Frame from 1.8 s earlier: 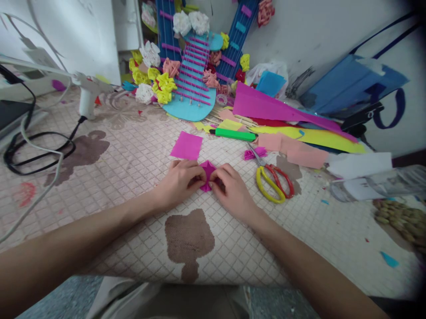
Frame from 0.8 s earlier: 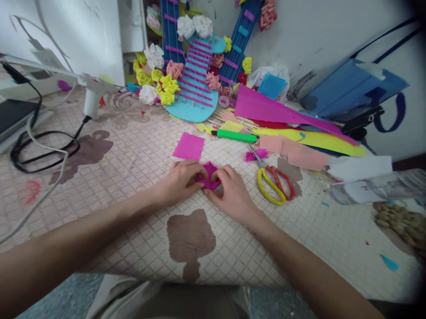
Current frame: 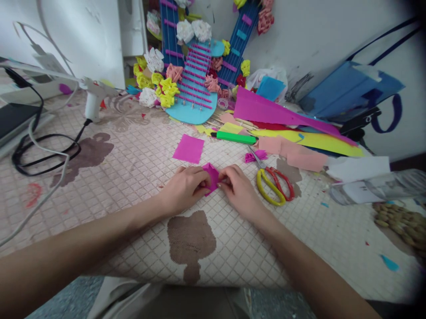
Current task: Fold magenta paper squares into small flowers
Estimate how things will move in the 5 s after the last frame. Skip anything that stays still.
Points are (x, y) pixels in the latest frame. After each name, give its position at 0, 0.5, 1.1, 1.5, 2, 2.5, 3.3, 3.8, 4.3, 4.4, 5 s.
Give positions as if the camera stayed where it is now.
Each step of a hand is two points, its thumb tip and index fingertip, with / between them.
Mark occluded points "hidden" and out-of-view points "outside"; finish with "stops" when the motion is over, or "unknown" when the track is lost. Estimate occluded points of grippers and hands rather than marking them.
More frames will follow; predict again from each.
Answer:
left hand: (206, 188)/(208, 188) (201, 182)/(202, 185) (201, 167)/(199, 167) (208, 169)/(205, 161) (201, 163)/(202, 157) (197, 181)/(199, 181) (196, 180)/(196, 184) (196, 179)/(195, 183) (197, 179)/(194, 183) (197, 179)/(194, 183) (196, 178)/(199, 180)
right hand: (224, 184)/(219, 182) (227, 175)/(222, 174) (219, 173)/(219, 171) (220, 174)/(224, 164) (225, 178)/(215, 177) (221, 184)/(217, 183) (220, 186)/(219, 187) (220, 185)/(220, 187) (219, 184)/(219, 187) (219, 184)/(220, 186) (220, 184)/(217, 183)

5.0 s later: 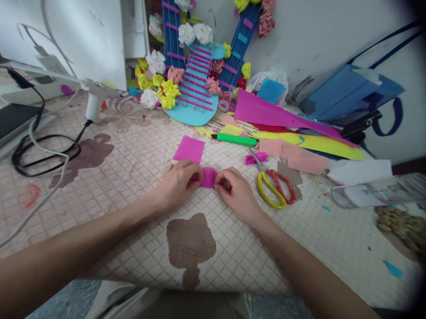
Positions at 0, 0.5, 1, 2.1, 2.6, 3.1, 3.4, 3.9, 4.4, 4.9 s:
magenta paper square: (208, 177) (208, 176) (207, 178) (212, 172) (209, 175) (213, 180) (213, 178) (214, 182) stops
left hand: (196, 180)/(199, 182) (204, 183)/(200, 182) (196, 180)/(197, 172) (213, 183)/(206, 181) (193, 173)/(204, 168) (200, 177)/(204, 180) (201, 178)/(207, 180) (204, 182)/(204, 185) (201, 187)/(204, 187) (202, 185)/(200, 188)
right hand: (220, 187)/(217, 186) (216, 185)/(215, 186) (222, 185)/(218, 185) (210, 188)/(212, 185) (225, 183)/(221, 186) (229, 182)/(224, 181) (225, 184)/(220, 185) (224, 186)/(219, 185) (223, 193)/(219, 193) (222, 192)/(223, 194)

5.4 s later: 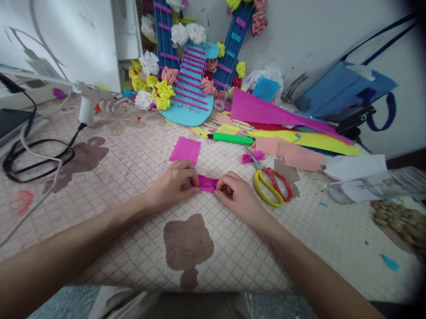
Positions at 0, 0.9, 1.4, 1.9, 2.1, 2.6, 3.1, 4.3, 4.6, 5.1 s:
left hand: (199, 187)/(196, 187) (197, 183)/(195, 187) (197, 182)/(194, 186) (197, 184)/(194, 187) (198, 183)/(194, 186) (198, 184)/(194, 187) (203, 184)/(201, 185) (197, 182)/(203, 180) (201, 184)/(203, 182) (199, 177)/(197, 181)
right hand: (218, 192)/(219, 195) (218, 190)/(220, 194) (218, 190)/(220, 194) (218, 190)/(220, 194) (217, 190)/(220, 193) (218, 190)/(220, 193) (215, 188)/(215, 190) (216, 192)/(212, 188) (218, 189)/(212, 190) (219, 183)/(220, 186)

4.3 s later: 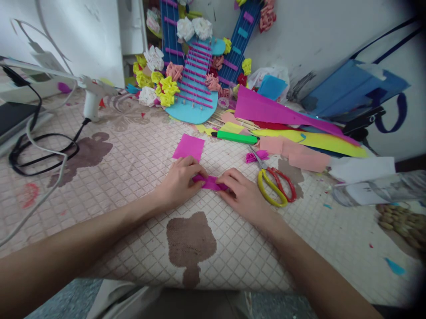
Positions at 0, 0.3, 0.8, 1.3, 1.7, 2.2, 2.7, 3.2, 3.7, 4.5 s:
left hand: (201, 180)/(206, 178) (204, 182)/(206, 180) (202, 175)/(201, 179) (200, 173)/(202, 174) (200, 174)/(202, 176) (212, 180)/(209, 178) (213, 179)/(210, 181) (207, 174)/(207, 178) (210, 177)/(212, 179) (212, 180)/(211, 174)
right hand: (219, 191)/(215, 186) (221, 188)/(215, 188) (223, 181)/(223, 184) (223, 180)/(224, 183) (223, 180)/(223, 181) (220, 181)/(221, 183) (216, 182)/(215, 183) (221, 175)/(215, 176) (216, 181)/(215, 181) (223, 179)/(222, 182)

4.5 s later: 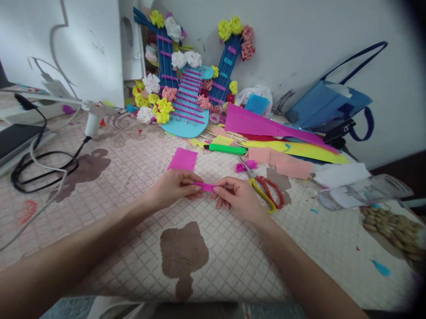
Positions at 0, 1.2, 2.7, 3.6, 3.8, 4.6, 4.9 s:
magenta paper square: (207, 187) hidden (245, 165) stops
right hand: (213, 189)/(213, 191) (258, 188)/(263, 180) (205, 186)/(209, 194) (207, 184)/(207, 198) (206, 186)/(207, 200) (216, 194)/(219, 199) (219, 180)/(211, 191)

